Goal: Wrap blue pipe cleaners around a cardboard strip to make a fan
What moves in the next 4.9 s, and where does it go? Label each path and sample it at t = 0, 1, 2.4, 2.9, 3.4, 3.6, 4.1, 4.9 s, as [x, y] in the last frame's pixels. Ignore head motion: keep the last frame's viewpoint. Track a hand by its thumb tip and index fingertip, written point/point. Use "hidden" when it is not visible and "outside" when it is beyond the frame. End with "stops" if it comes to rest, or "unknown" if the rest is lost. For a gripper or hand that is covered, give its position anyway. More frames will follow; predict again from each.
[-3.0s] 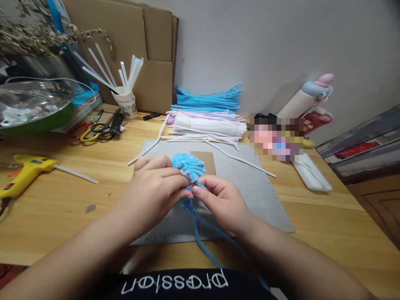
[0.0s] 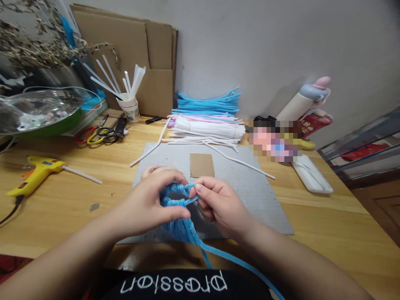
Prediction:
blue pipe cleaner fan with long stems: [179, 208] [181, 222] [183, 210] [181, 205] [179, 199] [177, 196] [178, 196] [174, 200]
left hand: [190, 209]/[187, 187] [185, 203]/[190, 205] [187, 203]/[188, 191] [183, 194]/[184, 190] [184, 195]/[184, 190] [185, 194]/[184, 175] [190, 202]/[188, 173] [174, 188]/[171, 185]
right hand: [193, 183]/[193, 195] [188, 205]/[188, 215] [186, 194]/[191, 201] [187, 187]/[196, 191] [187, 185]/[193, 193] [187, 186]/[191, 192] [185, 185]/[193, 194] [185, 186]/[191, 196]

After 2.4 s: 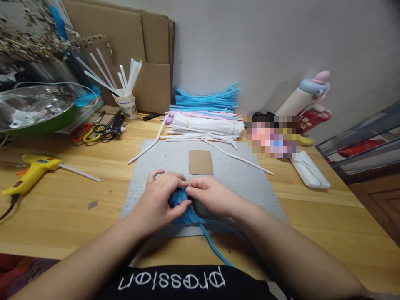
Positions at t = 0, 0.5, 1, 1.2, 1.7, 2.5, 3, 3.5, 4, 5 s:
blue pipe cleaner fan with long stems: [182, 208] [179, 202] [178, 196] [176, 193] [177, 193] [172, 197] [173, 199] [175, 200] [176, 202] [178, 209]
left hand: [185, 200]/[187, 188] [181, 191]/[182, 188] [183, 192]/[183, 187] [183, 191]/[182, 172] [188, 199]/[187, 170] [172, 185]/[169, 183] [168, 183]/[166, 188] [169, 179]/[166, 189] [184, 196]/[184, 191] [180, 201]/[180, 200]
right hand: [184, 191]/[190, 198] [185, 184]/[195, 188] [186, 182]/[192, 190] [186, 183]/[190, 189] [183, 182]/[191, 191] [184, 183]/[190, 193] [183, 185]/[188, 195] [183, 184]/[188, 194] [182, 189]/[192, 197] [186, 196]/[198, 204]

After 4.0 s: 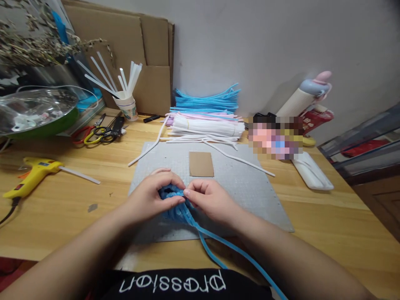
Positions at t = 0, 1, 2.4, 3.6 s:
blue pipe cleaner fan with long stems: [176, 205] [178, 213] [162, 149] [172, 160]
left hand: [184, 199]/[184, 194] [180, 205]/[180, 204] [149, 142]/[147, 140] [155, 160]/[155, 159]
right hand: [182, 192]/[192, 201] [185, 200]/[198, 208] [242, 137]/[234, 139] [180, 172]/[169, 166]

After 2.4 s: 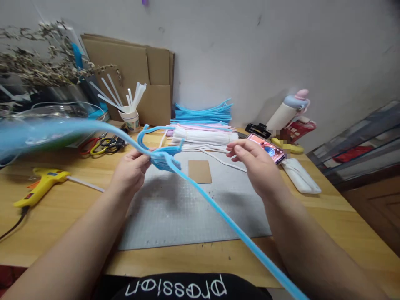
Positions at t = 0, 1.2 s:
blue pipe cleaner fan with long stems: [166, 158] [175, 168]
left hand: [154, 152]/[153, 151] [160, 168]/[160, 167]
right hand: [233, 148]/[227, 149] [182, 178]/[172, 173]

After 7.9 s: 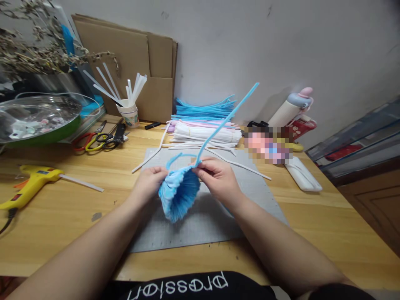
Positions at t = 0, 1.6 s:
blue pipe cleaner fan with long stems: [179, 193] [179, 183]
left hand: [169, 165]/[167, 169] [177, 177]/[182, 177]
right hand: [193, 170]/[190, 174] [194, 200]/[183, 198]

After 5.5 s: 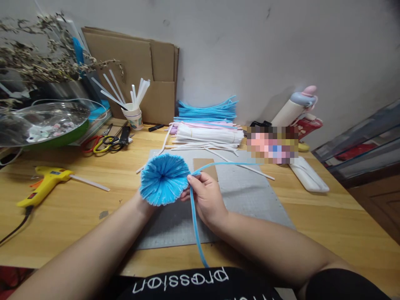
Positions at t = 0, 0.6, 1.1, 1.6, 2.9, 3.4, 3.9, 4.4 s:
blue pipe cleaner fan with long stems: [164, 179] [162, 182] [177, 192] [165, 181] [189, 186] [200, 171] [209, 203] [192, 186]
right hand: [187, 175]/[190, 182] [185, 177]/[186, 183] [182, 179]/[184, 179] [188, 174]/[189, 178] [199, 185]/[187, 174] [200, 162]/[204, 137] [211, 191]/[201, 189] [219, 198]/[200, 200]

